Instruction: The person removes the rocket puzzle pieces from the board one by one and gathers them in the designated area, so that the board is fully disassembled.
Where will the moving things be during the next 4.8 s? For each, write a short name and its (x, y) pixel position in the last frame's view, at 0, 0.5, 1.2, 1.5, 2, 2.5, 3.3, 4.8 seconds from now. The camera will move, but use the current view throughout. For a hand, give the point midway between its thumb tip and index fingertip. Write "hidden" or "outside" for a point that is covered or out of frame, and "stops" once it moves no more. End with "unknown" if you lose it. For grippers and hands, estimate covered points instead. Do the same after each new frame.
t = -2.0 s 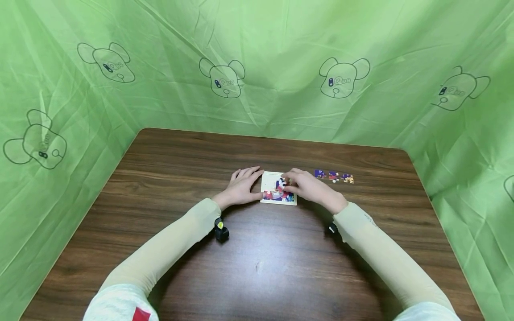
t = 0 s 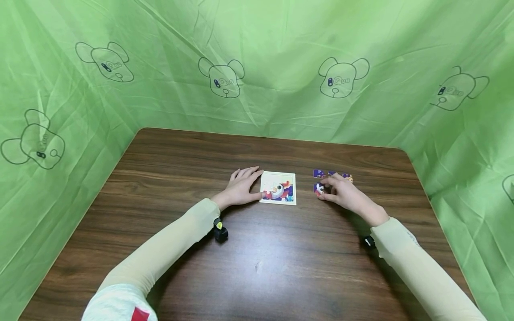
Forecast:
right hand: (320, 191) (320, 190) (319, 188) (307, 188) (287, 191) (280, 192) (281, 191) (280, 187)

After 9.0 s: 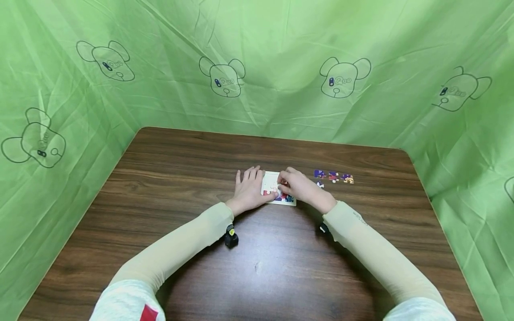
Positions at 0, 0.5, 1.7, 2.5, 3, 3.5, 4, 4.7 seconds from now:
white puzzle piece with rocket window: (279, 187) (279, 188) (281, 187) (319, 191) (333, 191) stops
right hand: (279, 186) (281, 189) (284, 185) (326, 191) (341, 190) stops

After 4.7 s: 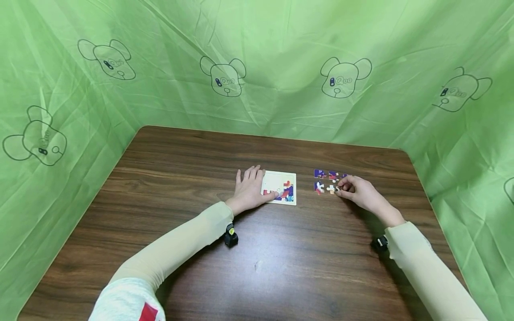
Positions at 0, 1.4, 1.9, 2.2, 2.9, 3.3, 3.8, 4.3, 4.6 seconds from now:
right hand: (339, 191) (297, 188) (288, 191) stops

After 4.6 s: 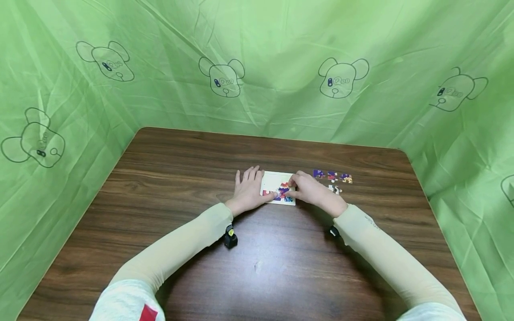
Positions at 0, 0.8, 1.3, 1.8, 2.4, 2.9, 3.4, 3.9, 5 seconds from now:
purple and orange puzzle piece: (284, 188) (286, 189) (303, 185) (339, 186) (350, 193) (350, 191) (351, 191) hidden (350, 191)
right hand: (287, 192) (288, 193) (307, 189) (345, 191) (355, 197) (355, 194) (355, 192) (331, 190) (282, 198)

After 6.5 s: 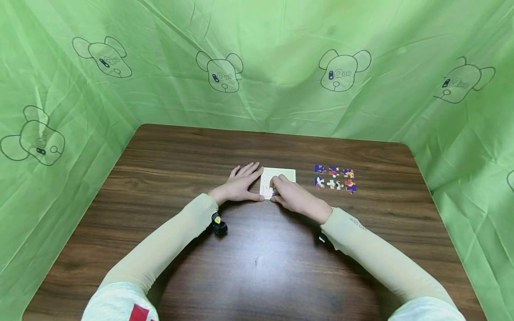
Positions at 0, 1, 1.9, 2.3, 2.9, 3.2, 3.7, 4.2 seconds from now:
red and purple corner puzzle piece: (268, 193) (269, 191) (286, 192) (304, 199) (321, 199) stops
right hand: (270, 194) (270, 194) (289, 194) (306, 201) (322, 201) stops

